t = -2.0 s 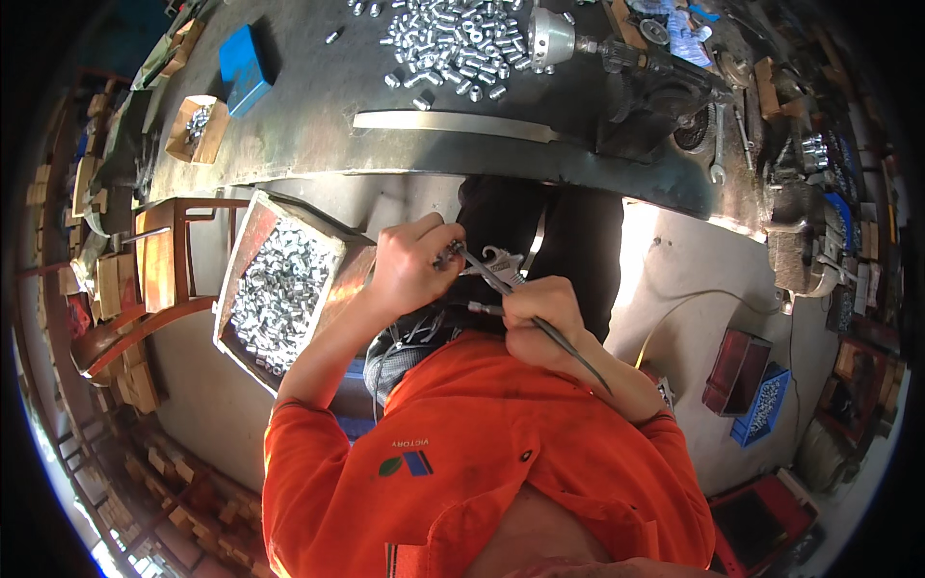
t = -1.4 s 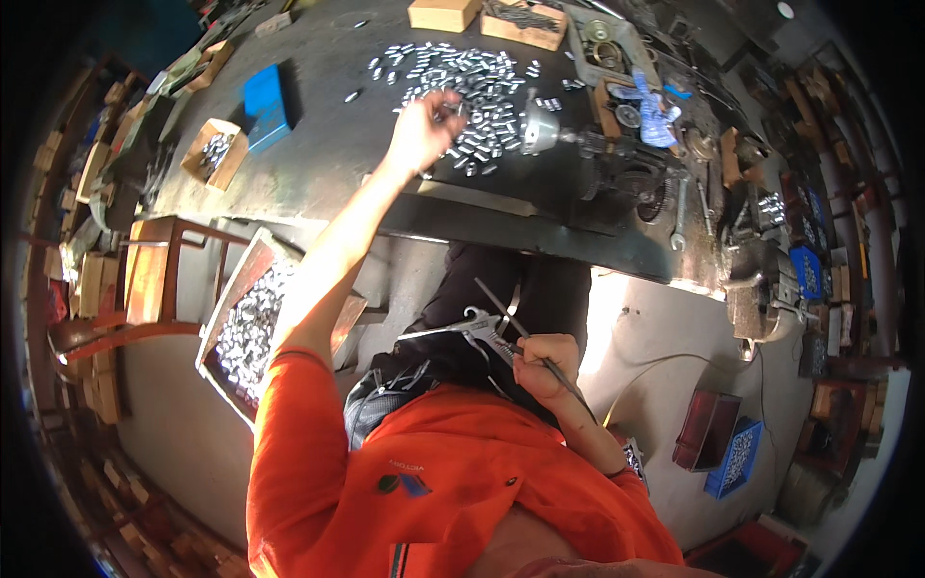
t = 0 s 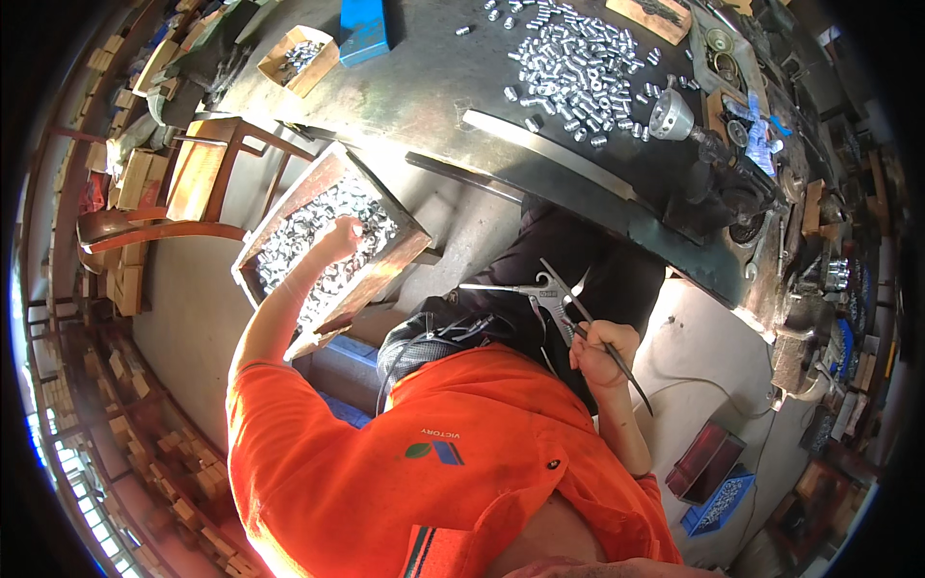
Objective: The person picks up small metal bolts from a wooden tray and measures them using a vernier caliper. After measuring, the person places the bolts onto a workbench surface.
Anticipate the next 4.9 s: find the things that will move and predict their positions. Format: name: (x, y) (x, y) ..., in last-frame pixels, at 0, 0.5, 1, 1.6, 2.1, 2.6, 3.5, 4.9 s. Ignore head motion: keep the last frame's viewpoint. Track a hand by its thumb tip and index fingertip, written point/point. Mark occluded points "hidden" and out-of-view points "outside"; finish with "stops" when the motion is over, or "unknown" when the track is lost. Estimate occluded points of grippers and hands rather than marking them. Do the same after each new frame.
thin round metal file: (600, 335) (596, 337) (578, 330) (573, 324) (591, 336) (577, 351) (577, 343) (593, 331)
metal thread plug gauge: (577, 329) (567, 327) (550, 312) (553, 307) (564, 318) (542, 340) (543, 328) (568, 326)
small silver metal bolt: hidden (370, 220) (513, 288) (536, 294) (519, 261) (512, 250) (509, 240) hidden
left hand: (358, 240)/(359, 225) (376, 227)/(378, 219) (508, 264)/(522, 284) (532, 298)/(542, 288) (521, 270)/(529, 258) (511, 262)/(518, 247) (508, 250)/(517, 235) (361, 230)/(359, 215)
right hand: (583, 336)/(595, 354) (574, 334)/(593, 351) (559, 341)/(583, 341) (554, 333)/(573, 336) (575, 346)/(594, 351) (563, 358)/(583, 362) (563, 355)/(585, 356) (577, 332)/(593, 349)

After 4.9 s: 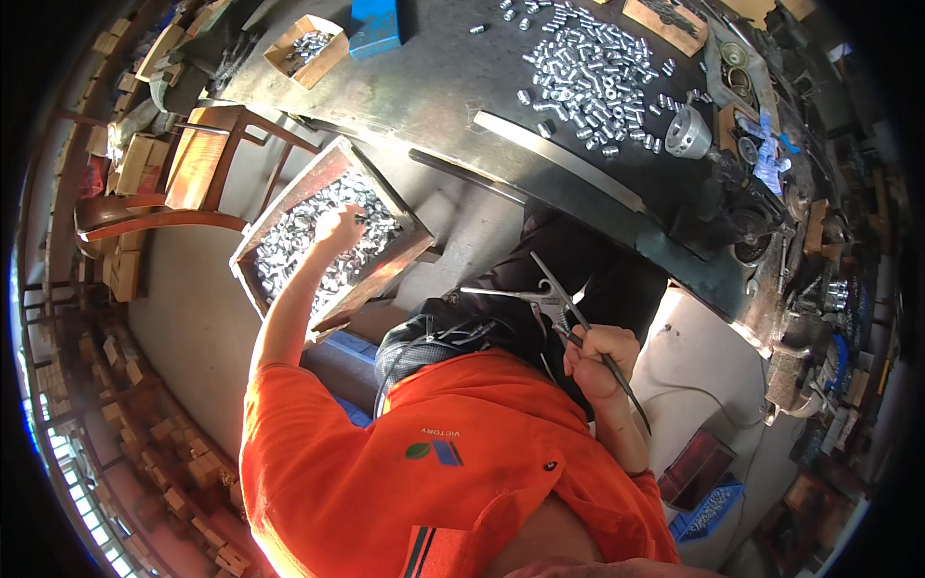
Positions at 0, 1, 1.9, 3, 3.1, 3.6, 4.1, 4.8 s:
thin round metal file: (596, 342) (581, 342) (589, 329) (596, 356) (598, 352) (616, 333) (615, 340) (604, 339)
metal thread plug gauge: (571, 337) (553, 322) (570, 313) (563, 344) (564, 338) (594, 320) (594, 334) (581, 329)
small silver metal bolt: (358, 220) (529, 304) (563, 300) (535, 242) (537, 247) (562, 221) hidden hidden
left hand: (364, 225)/(363, 210) (522, 318)/(538, 300) (562, 297)/(568, 301) (528, 248)/(540, 236) (530, 254)/(543, 240) (558, 228)/(569, 213) (512, 103)/(515, 82) (383, 223)/(373, 227)
right hand: (580, 343)/(595, 361) (564, 352)/(589, 356) (569, 335)/(587, 344) (577, 352)/(605, 373) (574, 349)/(602, 367) (594, 332)/(613, 349) (596, 341)/(606, 361) (587, 338)/(598, 357)

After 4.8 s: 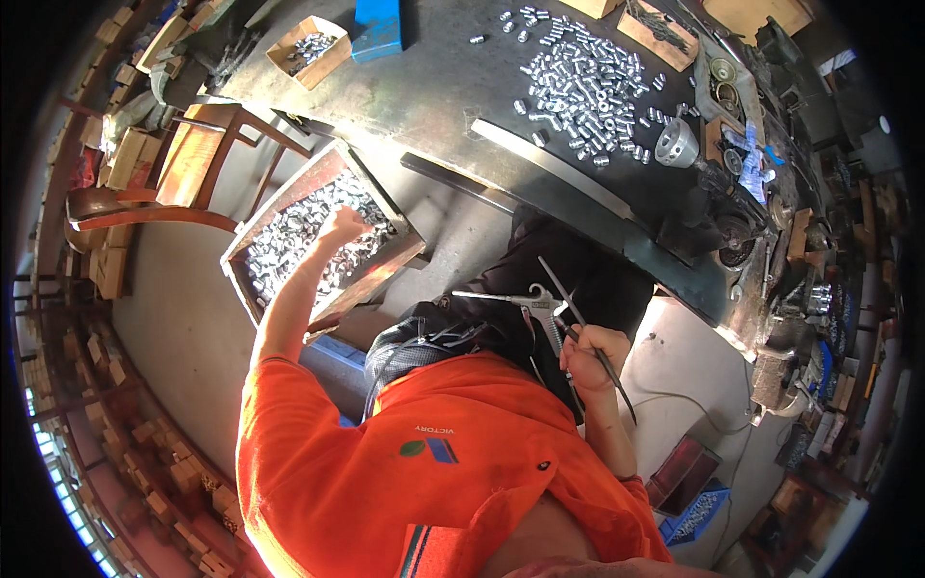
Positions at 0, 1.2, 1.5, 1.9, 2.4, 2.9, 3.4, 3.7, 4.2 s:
thin round metal file: (593, 340) (593, 342) (581, 343) (586, 342) (580, 339) (587, 337) (585, 367) (571, 348) (601, 353)
metal thread plug gauge: (569, 331) (571, 334) (553, 329) (559, 321) (559, 320) (563, 320) (555, 358) (541, 321) (577, 342)
small silver metal bolt: hidden (353, 208) (470, 256) (533, 296) (548, 306) (551, 298) (522, 258) (537, 286) (573, 67)
left hand: (370, 229)/(361, 232) (355, 214)/(359, 207) (461, 250)/(475, 245) (528, 275)/(540, 294) (543, 309)/(558, 299) (550, 304)/(559, 295) (518, 265)/(526, 252) (530, 290)/(547, 275) (585, 88)/(593, 63)
right hand: (576, 339)/(587, 357) (575, 340)/(587, 360) (559, 341)/(583, 356) (568, 350)/(589, 354) (562, 348)/(579, 352) (568, 332)/(583, 352) (570, 376)/(593, 385) (551, 346)/(572, 351) (588, 349)/(603, 369)

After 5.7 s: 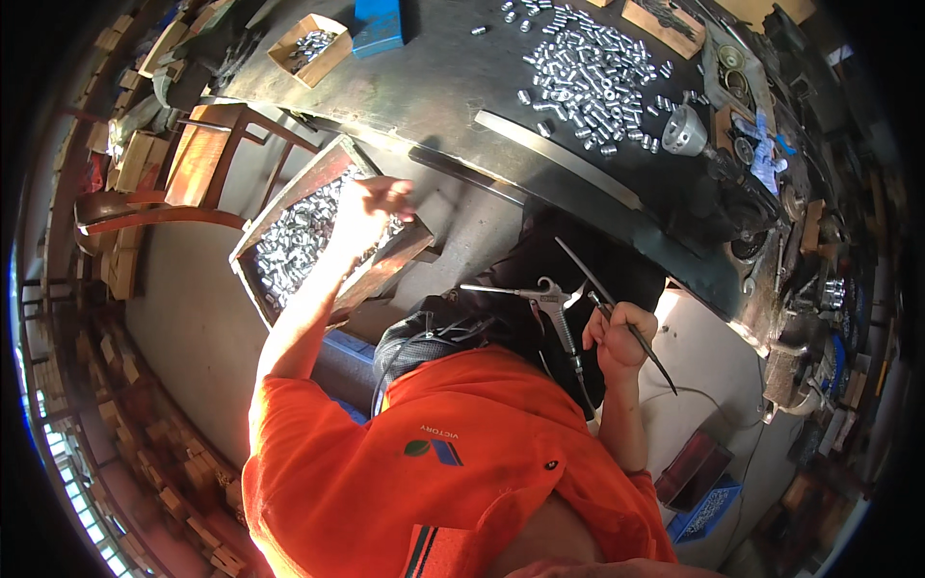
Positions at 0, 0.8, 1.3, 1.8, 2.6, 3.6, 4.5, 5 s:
thin round metal file: (619, 314) (605, 319) (584, 324) (568, 325) (579, 353) (600, 338) (594, 327) (593, 336)
metal thread plug gauge: (601, 306) (584, 311) (557, 308) (549, 306) (546, 344) (577, 328) (570, 322) (568, 326)
small silver metal bolt: hidden (392, 212) (522, 281) (537, 295) (511, 247) hidden hidden hidden
left hand: (405, 191)/(413, 192) (391, 223)/(398, 207) (516, 291)/(531, 275) (536, 293)/(530, 305) (508, 258)/(518, 243) (510, 141)/(512, 152) (350, 214)/(350, 203) (356, 220)/(356, 212)
right hand: (603, 320)/(617, 339) (584, 325)/(601, 341) (567, 323)/(588, 334) (550, 333)/(571, 335) (561, 369)/(584, 368) (584, 334)/(601, 355) (577, 330)/(589, 349) (576, 334)/(587, 352)

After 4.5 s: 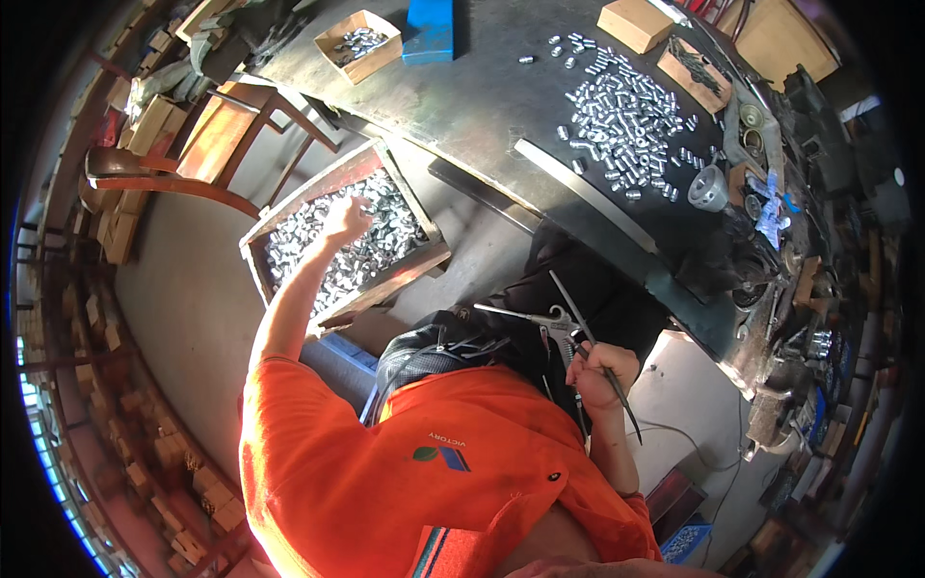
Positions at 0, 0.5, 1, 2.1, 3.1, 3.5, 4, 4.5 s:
thin round metal file: (601, 357) (598, 365) (588, 367) (600, 365) (577, 344) (601, 361) stops
metal thread plug gauge: (580, 350) (576, 354) (563, 347) (578, 344) (552, 323) (581, 352) stops
small silver metal bolt: hidden hidden (525, 306) (547, 291) (554, 302) (603, 146) hidden hidden
left hand: (368, 217)/(369, 207) (372, 225)/(374, 217) (523, 287)/(534, 301) (546, 300)/(555, 287) (543, 308)/(559, 294) (601, 159)/(610, 145) (452, 147)/(449, 143) (341, 225)/(342, 210)
right hand: (585, 358)/(595, 376) (582, 362)/(592, 379) (567, 373)/(588, 377) (583, 369)/(597, 375) (559, 340)/(569, 349) (584, 361)/(596, 381) (578, 360)/(590, 380) (575, 360)/(590, 376)

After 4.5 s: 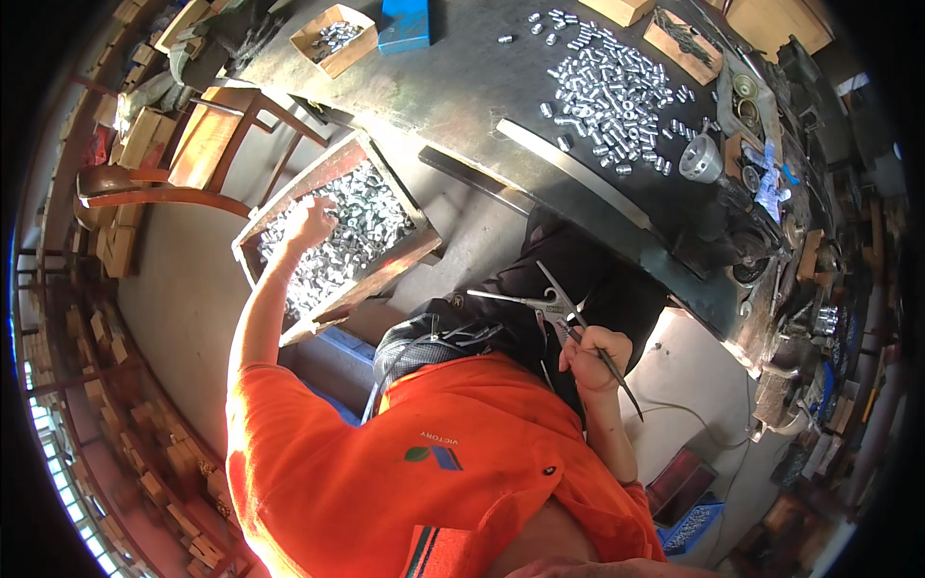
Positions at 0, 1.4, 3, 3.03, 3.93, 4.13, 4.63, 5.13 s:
thin round metal file: (594, 341) (580, 339) (616, 347) (618, 351) (604, 346) (603, 346) (602, 351) (584, 346)
metal thread plug gauge: (572, 334) (559, 316) (593, 337) (595, 335) (584, 342) (583, 340) (580, 341) (562, 326)
small silver metal bolt: hidden (540, 299) (561, 217) (564, 201) hidden hidden hidden hidden
small silver metal bolt: hidden hidden hidden hidden hidden hidden (366, 212) (543, 312)
left hand: (332, 219)/(332, 204) (541, 284)/(544, 296) (557, 234)/(563, 218) (566, 213)/(570, 196) (301, 222)/(303, 203) (316, 237)/(321, 221) (366, 214)/(368, 205) (538, 323)/(550, 307)
right hand: (571, 343)/(587, 360) (564, 347)/(582, 348) (592, 348)/(608, 362) (594, 348)/(609, 365) (587, 351)/(598, 368) (585, 348)/(598, 367) (584, 346)/(596, 367) (567, 352)/(589, 355)

